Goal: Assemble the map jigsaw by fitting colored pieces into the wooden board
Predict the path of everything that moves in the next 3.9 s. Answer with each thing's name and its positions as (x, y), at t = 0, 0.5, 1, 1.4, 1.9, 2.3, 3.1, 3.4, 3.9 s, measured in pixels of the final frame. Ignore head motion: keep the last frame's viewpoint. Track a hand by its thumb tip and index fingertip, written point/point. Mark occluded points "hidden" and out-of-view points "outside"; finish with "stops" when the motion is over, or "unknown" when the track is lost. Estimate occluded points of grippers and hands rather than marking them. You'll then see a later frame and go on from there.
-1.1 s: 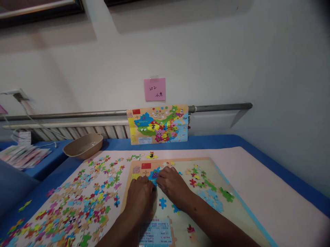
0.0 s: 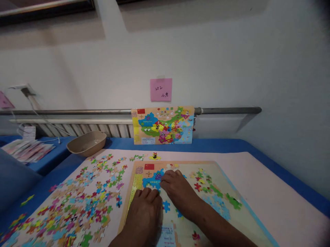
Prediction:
left hand: (159, 209)/(160, 206) (162, 207)/(164, 206) (154, 190)/(156, 195) (154, 190)/(157, 194) (155, 188)/(155, 192) (153, 191)/(155, 195) (155, 192)/(158, 198) (155, 189)/(158, 197) (156, 189)/(158, 194)

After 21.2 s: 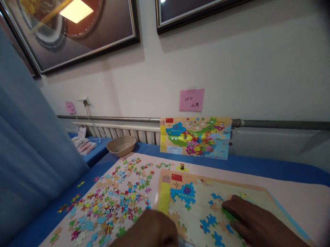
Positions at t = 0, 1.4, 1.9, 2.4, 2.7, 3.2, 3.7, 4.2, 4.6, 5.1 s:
green and white jigsaw piece with dark marking: (163, 165) (163, 162) (174, 176) (194, 203) (201, 199) (201, 199) (201, 199) (210, 192) (198, 207) (199, 204)
left hand: outside/(175, 245) (164, 162)/(162, 163) unknown
right hand: (232, 218)/(221, 208) (239, 221)/(231, 219) (197, 203)/(194, 207) (195, 205)/(194, 206) (202, 201)/(200, 203) (202, 200)/(200, 202) (202, 199)/(201, 200) (212, 192)/(209, 189) (199, 212)/(196, 206) (201, 207)/(198, 203)

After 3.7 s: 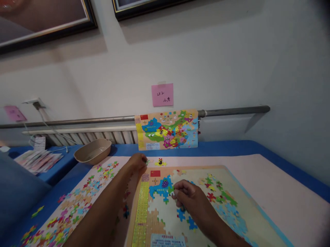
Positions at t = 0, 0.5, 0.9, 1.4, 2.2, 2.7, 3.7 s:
green and white jigsaw piece with dark marking: (172, 192) (180, 182) (169, 201) (171, 197) (181, 193) outside hidden
green and white jigsaw piece: (146, 164) (146, 164) (146, 164) (146, 163) (152, 176) (168, 228) (160, 231)
left hand: (148, 163)/(146, 162) (147, 160)/(146, 157) (154, 205)/(156, 208) (145, 163)/(144, 162) (146, 174)/(150, 175) (165, 221)/(165, 232) (156, 228)/(162, 234)
right hand: (175, 190)/(175, 191) (183, 181)/(182, 178) (173, 203)/(171, 198) (174, 198)/(173, 194) (182, 187)/(185, 190) outside/(188, 240) (201, 180)/(199, 183)

